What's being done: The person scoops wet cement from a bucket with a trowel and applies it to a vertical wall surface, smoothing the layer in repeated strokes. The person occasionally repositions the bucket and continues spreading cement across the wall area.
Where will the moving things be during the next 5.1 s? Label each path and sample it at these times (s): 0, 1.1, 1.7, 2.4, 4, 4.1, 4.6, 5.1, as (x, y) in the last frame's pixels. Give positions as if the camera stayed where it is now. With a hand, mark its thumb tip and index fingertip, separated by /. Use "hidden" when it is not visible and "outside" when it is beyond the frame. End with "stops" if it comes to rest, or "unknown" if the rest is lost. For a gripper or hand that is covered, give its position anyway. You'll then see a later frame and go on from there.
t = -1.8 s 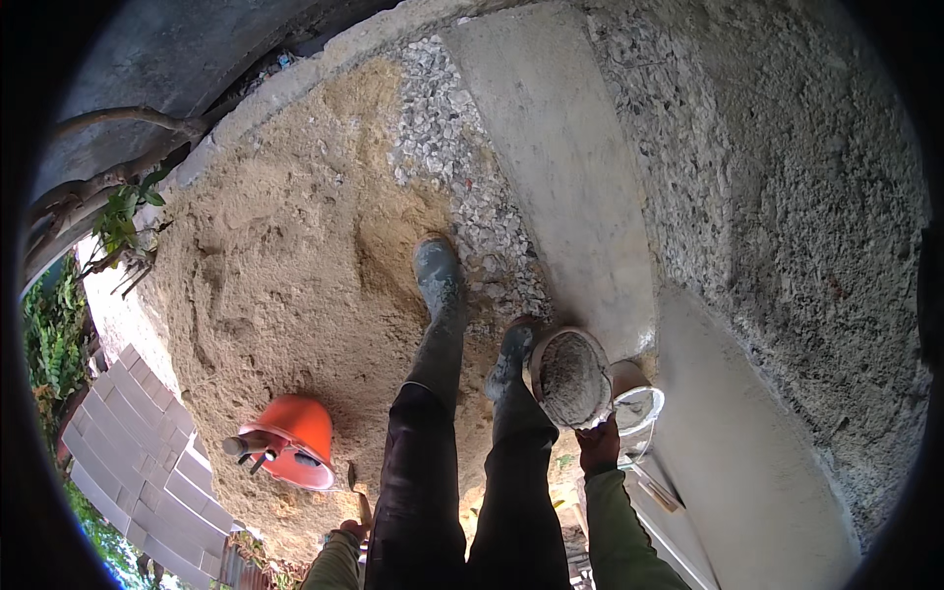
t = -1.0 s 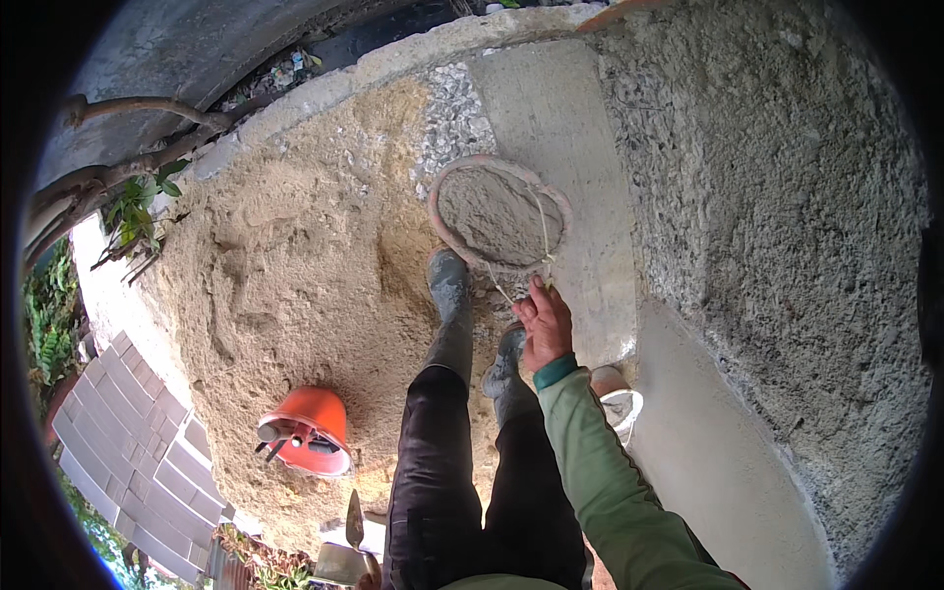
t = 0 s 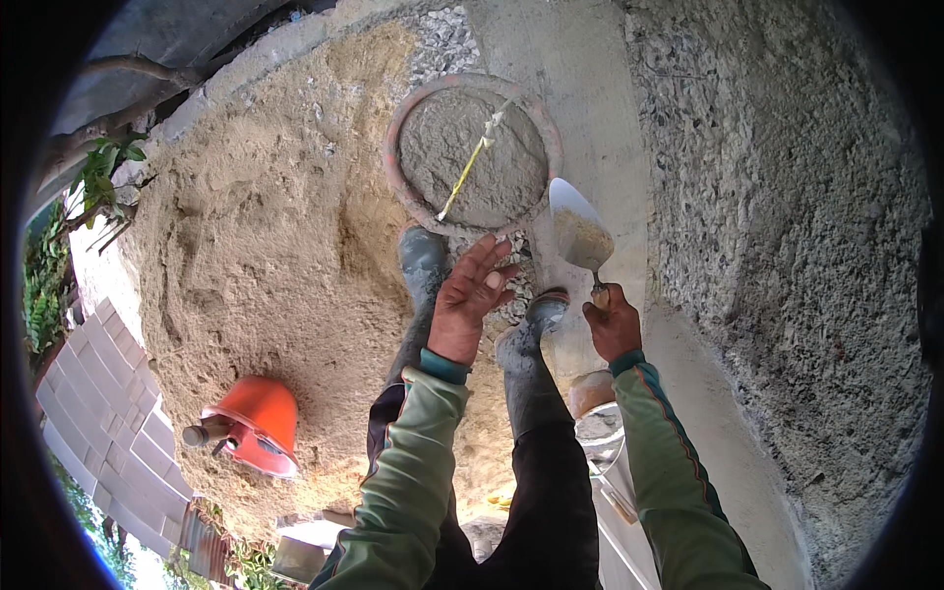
wooden-handled steel trowel: (587, 243) (692, 161) (490, 194) (607, 132) (715, 118) (702, 131) (618, 154) (507, 166)
left hand: (495, 275)/(492, 244) (408, 175)/(411, 175) (375, 180)/(404, 177) (379, 179)/(409, 175) unknown
right hand: (586, 303)/(597, 291) (711, 210)/(702, 225) (500, 225)/(512, 215) (632, 163)/(627, 168) (706, 136)/(701, 146) (702, 159)/(695, 168) (607, 191)/(611, 192) (518, 192)/(525, 200)

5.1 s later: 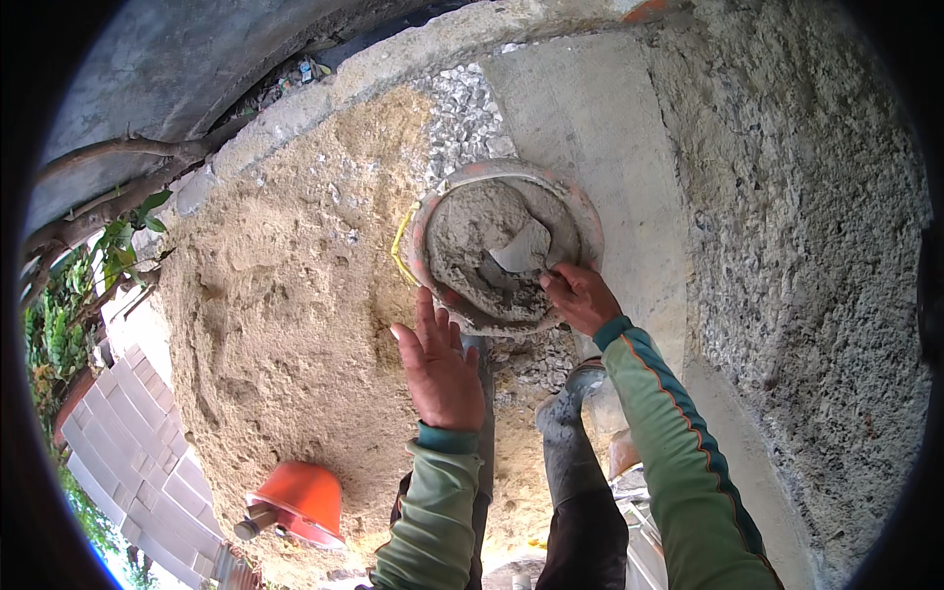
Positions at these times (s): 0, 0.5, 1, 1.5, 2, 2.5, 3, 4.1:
wooden-handled steel trowel: (528, 255) (511, 324) (682, 194) (522, 286) (578, 236) (629, 144) (654, 86) (562, 270)
right hand: (542, 285)/(550, 291) (562, 367)/(575, 351) (703, 233)/(699, 240) (544, 317)/(557, 312) (621, 261)/(624, 268) (639, 176)/(642, 177) (647, 106)/(656, 110) (562, 327)/(574, 320)

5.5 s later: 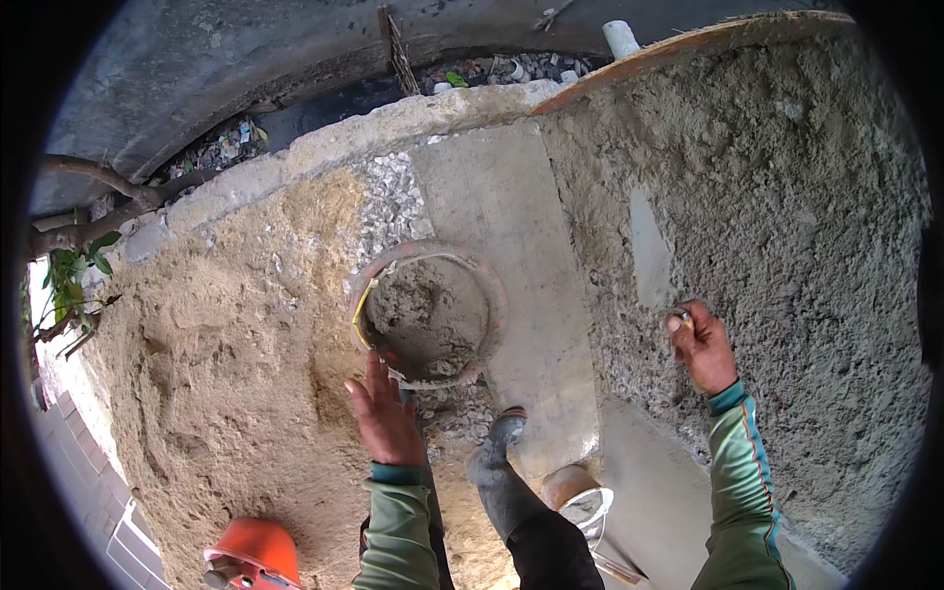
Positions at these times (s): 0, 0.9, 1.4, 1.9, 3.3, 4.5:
wooden-handled steel trowel: (655, 273) (452, 336) (670, 247) (516, 328) (520, 346) (634, 308)
right hand: (675, 325)/(672, 327) (481, 373)/(493, 364) (666, 275)/(667, 287) (525, 373)/(538, 365) (546, 387)/(556, 375) (635, 317)/(633, 325)

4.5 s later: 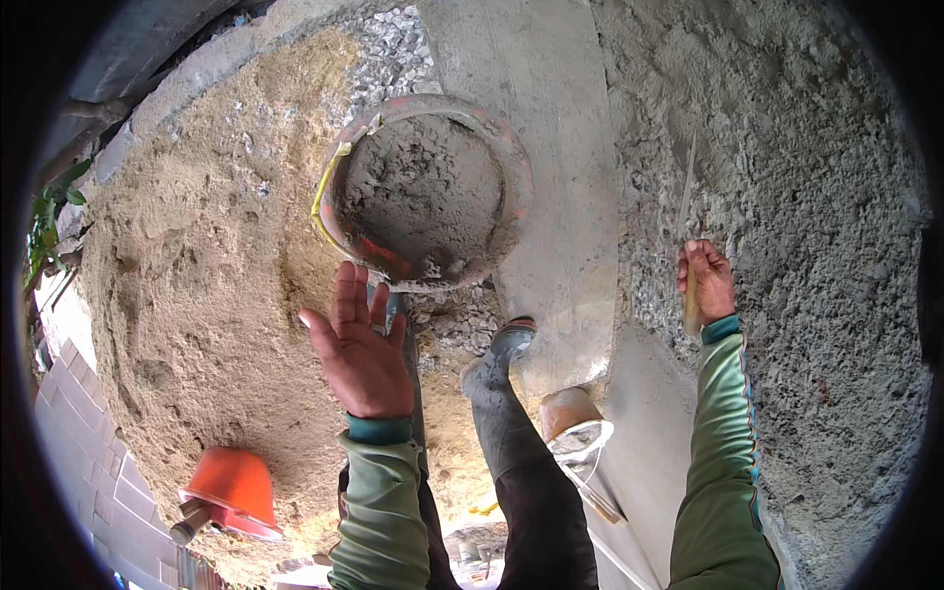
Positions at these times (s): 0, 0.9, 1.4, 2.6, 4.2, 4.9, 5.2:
wooden-handled steel trowel: (687, 229) (705, 174) (672, 202) (543, 121) (636, 199) (493, 214) (417, 243)
left hand: (303, 312)/(352, 267) (311, 307)/(359, 263) (317, 299)/(359, 260) (319, 292)/(358, 258) (328, 287)/(353, 256) (296, 274)/(338, 246) (305, 274)/(350, 248)
right hand: (688, 240)/(683, 248) (695, 199)/(692, 198) (663, 242)/(665, 232) (557, 165)/(562, 157) (597, 225)/(603, 222) (508, 263)/(520, 261) (435, 279)/(445, 290)

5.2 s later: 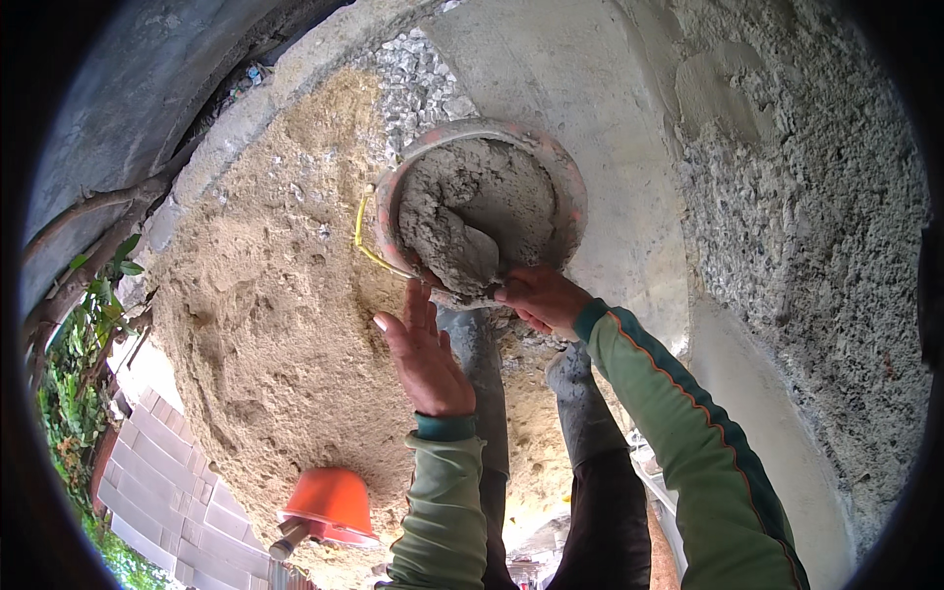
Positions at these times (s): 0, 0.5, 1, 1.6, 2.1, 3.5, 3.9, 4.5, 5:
wooden-handled steel trowel: (475, 263) (651, 273) (710, 278) (745, 173) (699, 160) (468, 252) (517, 323) (739, 297) (729, 241)
left hand: (373, 319)/(412, 281) (377, 332)/(407, 287) (395, 330)/(412, 290) (382, 337)/(409, 294) (388, 331)/(417, 287) unknown
right hand: (498, 294)/(510, 302) (682, 306)/(669, 309) (711, 296)/(717, 289) (740, 215)/(743, 206) (713, 181)/(710, 184) (494, 292)/(503, 283) (551, 370)/(560, 364) (738, 338)/(740, 335) (739, 266)/(738, 268)

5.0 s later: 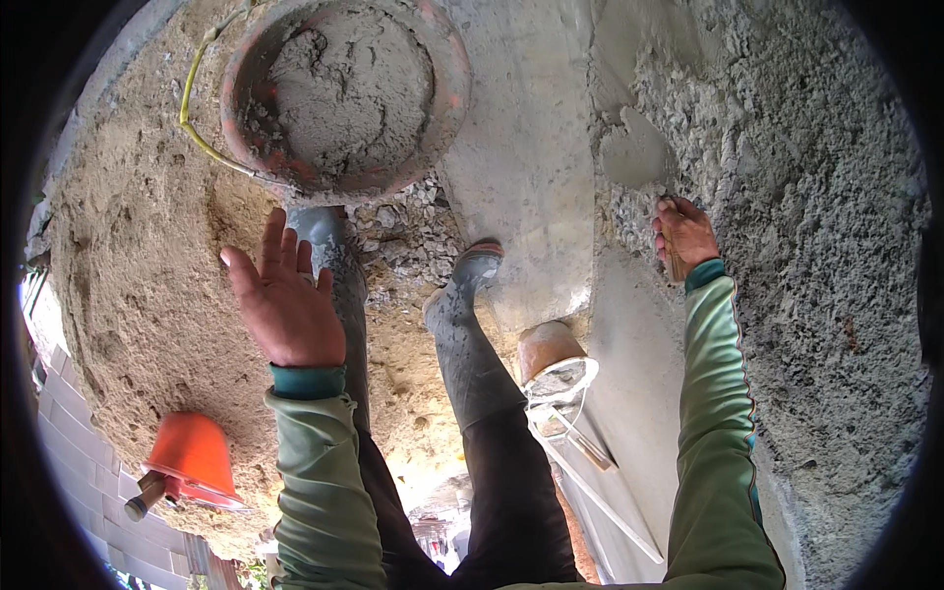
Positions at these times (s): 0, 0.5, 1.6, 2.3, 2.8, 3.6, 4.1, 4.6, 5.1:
wooden-handled steel trowel: (649, 174) (626, 194) (610, 214) (541, 109) (345, 147) (694, 176) (671, 97) (662, 60) (637, 93)
right hand: (660, 203)/(658, 207) (620, 226)/(621, 230) (607, 237)/(604, 240) (574, 183)/(584, 161) (378, 183)/(401, 181) (698, 238)/(694, 237) (685, 128)/(687, 135) (677, 83)/(667, 92) (646, 113)/(655, 122)

